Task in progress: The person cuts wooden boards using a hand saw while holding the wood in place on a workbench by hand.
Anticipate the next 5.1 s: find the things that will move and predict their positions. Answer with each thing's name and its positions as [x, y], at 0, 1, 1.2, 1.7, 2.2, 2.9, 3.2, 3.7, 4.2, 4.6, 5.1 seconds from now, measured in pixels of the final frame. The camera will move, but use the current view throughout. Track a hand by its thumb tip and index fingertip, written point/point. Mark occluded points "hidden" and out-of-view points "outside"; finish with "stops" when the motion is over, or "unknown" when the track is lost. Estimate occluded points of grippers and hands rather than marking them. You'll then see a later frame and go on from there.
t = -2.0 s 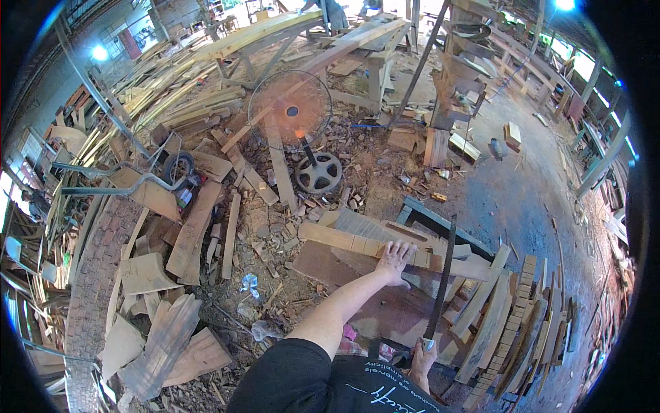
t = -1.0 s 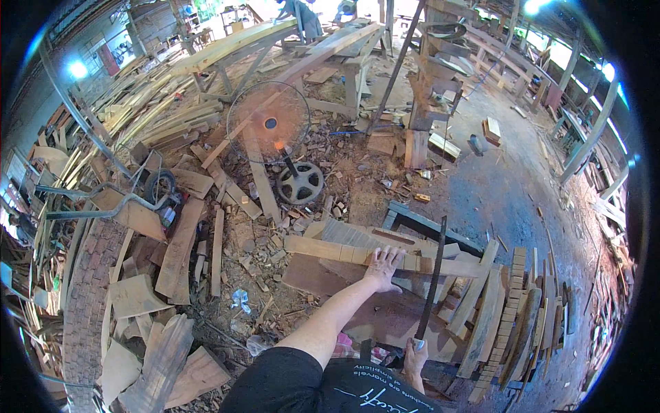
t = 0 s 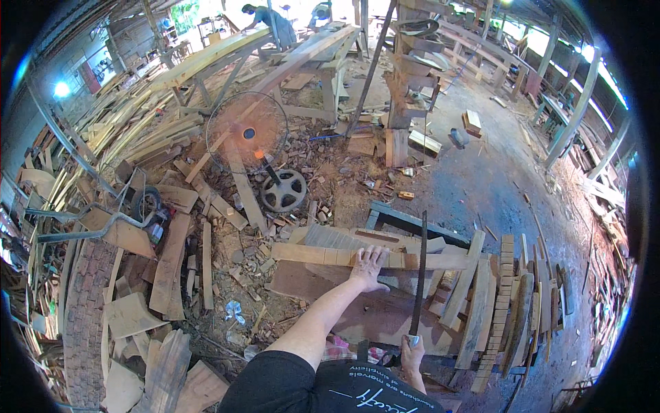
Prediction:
hand saw with long dark blade: [421, 279] [415, 284] [415, 285] [422, 280] [416, 282] [415, 285] [434, 278] [423, 276] [427, 277] [424, 283] [427, 272]
left hand: [387, 290]/[385, 248] [383, 291]/[382, 248] [384, 291]/[382, 249] [382, 292]/[382, 249] [383, 291]/[381, 248] [383, 293]/[381, 251] [389, 267]/[385, 246] [410, 252]/[404, 252] [411, 256]/[403, 256] stops
right hand: [404, 337]/[407, 341] [399, 338]/[405, 341] [398, 338]/[403, 342] [409, 337]/[412, 341] [406, 340]/[409, 343] [404, 342]/[409, 345] [419, 340]/[421, 342] [415, 336]/[421, 336] [419, 338]/[426, 336] [415, 341]/[426, 336] [418, 321]/[424, 326]

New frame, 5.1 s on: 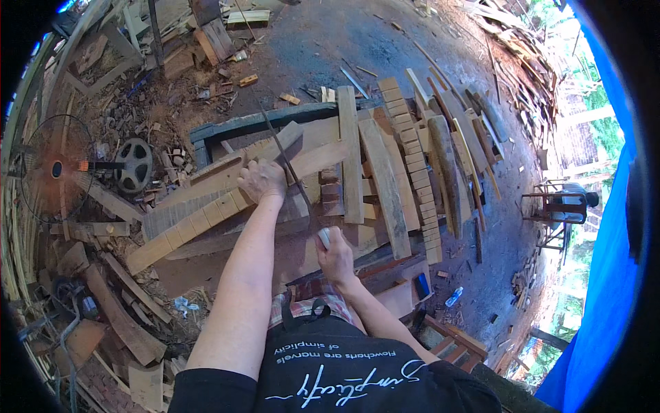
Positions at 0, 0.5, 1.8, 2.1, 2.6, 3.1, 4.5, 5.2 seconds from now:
hand saw with long dark blade: [294, 177] [295, 184] [289, 178] [281, 189] [277, 198] [272, 198] [268, 191] [266, 185]
left hand: [269, 164]/[263, 167] [267, 162]/[261, 167] [247, 206]/[228, 184] [259, 204]/[244, 179] [254, 192]/[249, 180] [251, 193]/[242, 183] [254, 200]/[242, 183] [258, 199]/[244, 183]
right hand: [318, 240]/[328, 240] [322, 252]/[331, 253] [324, 251]/[334, 250] [318, 260]/[328, 258] [312, 269]/[321, 266] [305, 266]/[315, 263] [302, 258]/[311, 252] [302, 248]/[309, 240]

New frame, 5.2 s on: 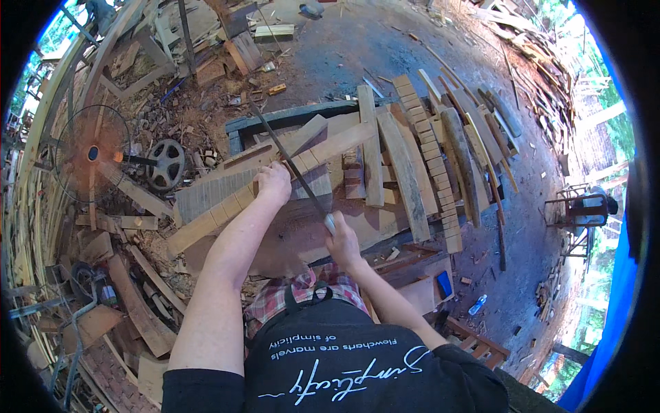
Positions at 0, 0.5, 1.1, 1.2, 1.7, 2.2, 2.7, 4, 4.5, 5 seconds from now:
hand saw with long dark blade: [293, 168] [368, 239] [302, 190] [296, 185] [294, 186] [298, 188] [296, 182] [322, 180] [338, 177] [321, 174]
long light wooden board with saw cuts: [268, 182] [266, 183] [264, 189] [263, 190] [263, 189] [263, 190] [265, 189] [263, 192] [241, 195] [249, 199]
left hand: [285, 186]/[272, 171] [282, 193]/[270, 162] [271, 202]/[257, 179] [271, 202]/[257, 179] [272, 201]/[254, 181] [274, 199]/[256, 182] [277, 194]/[260, 177] [276, 198]/[263, 179] [245, 200]/[234, 184] [293, 163]/[285, 158]
right hand: [324, 228]/[331, 221] [392, 310]/[399, 310] [346, 259]/[355, 257] [340, 253]/[350, 253] [339, 249]/[350, 248] [338, 248]/[349, 246] [338, 247]/[347, 245] [355, 247]/[363, 251] [362, 251]/[368, 254] [346, 245]/[355, 244]

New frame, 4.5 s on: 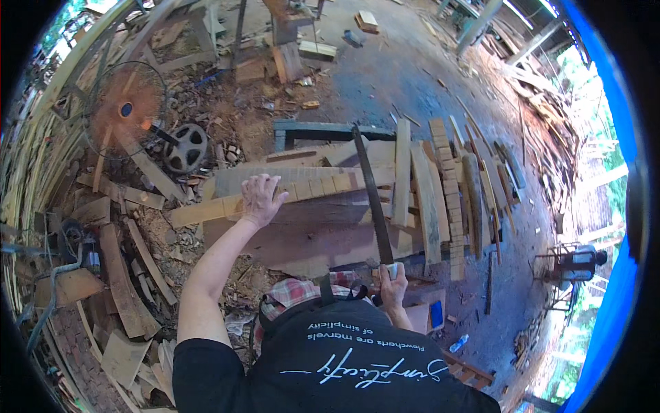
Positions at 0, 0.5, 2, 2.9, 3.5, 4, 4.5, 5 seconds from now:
hand saw with long dark blade: [373, 198] [361, 192] [345, 174] [351, 178] [350, 179] [351, 175] [347, 173] [343, 172]
long light wooden board with saw cuts: [284, 193] [287, 200] [285, 204] stops
left hand: [286, 199]/[279, 181] [336, 177]/[329, 171] [334, 176]/[329, 177] [337, 178]/[330, 176] [339, 177]/[331, 177] [340, 175]/[333, 175] [334, 174]/[330, 176] [331, 173]/[325, 178]
right hand: [382, 268]/[386, 271] [372, 259]/[379, 260] [358, 242]/[368, 240] [366, 244]/[374, 243] [369, 245]/[376, 241] [372, 239]/[376, 236] [371, 236]/[376, 232] [375, 230]/[381, 228]

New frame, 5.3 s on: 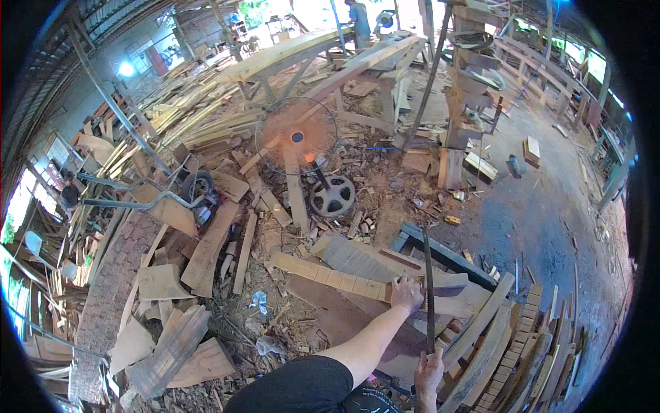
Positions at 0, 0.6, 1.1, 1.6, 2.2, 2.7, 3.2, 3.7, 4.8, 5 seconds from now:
left hand: [420, 285]/[413, 288] [419, 284]/[412, 288] [419, 288]/[413, 288] [421, 289]/[415, 288] [421, 288]/[417, 288] [422, 291]/[417, 289] [420, 289]/[417, 288] [419, 288]/[415, 287] [412, 296]/[410, 285] [413, 299]/[410, 284]
right hand: [424, 354]/[430, 355] [423, 354]/[430, 353] [422, 355]/[429, 353] [417, 359]/[427, 350] [419, 359]/[429, 347] [415, 359]/[424, 351] [414, 356]/[424, 349] [410, 360]/[422, 352] [412, 347]/[424, 341] [411, 355]/[424, 347]

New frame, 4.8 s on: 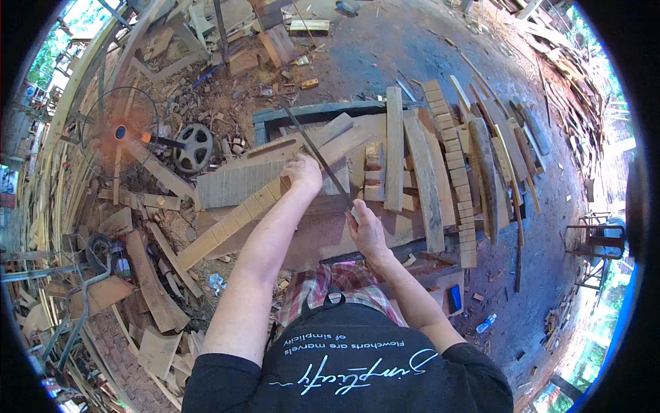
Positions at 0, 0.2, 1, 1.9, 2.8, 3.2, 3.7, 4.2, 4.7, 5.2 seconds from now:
hand saw with long dark blade: [322, 162] [324, 167] [327, 164] [330, 172] [331, 160] [326, 150] [321, 142] stops
left hand: [313, 172]/[304, 164] [316, 174]/[304, 163] [319, 173]/[310, 166] [311, 176]/[301, 167] [317, 173]/[308, 163] [319, 169]/[310, 160] [322, 171]/[313, 161] stops
right hand: [350, 216]/[356, 203] [355, 224]/[360, 208] [357, 218]/[363, 209] [361, 231]/[369, 226] [357, 214]/[363, 207] [354, 201]/[360, 191] [351, 192]/[359, 183] stops

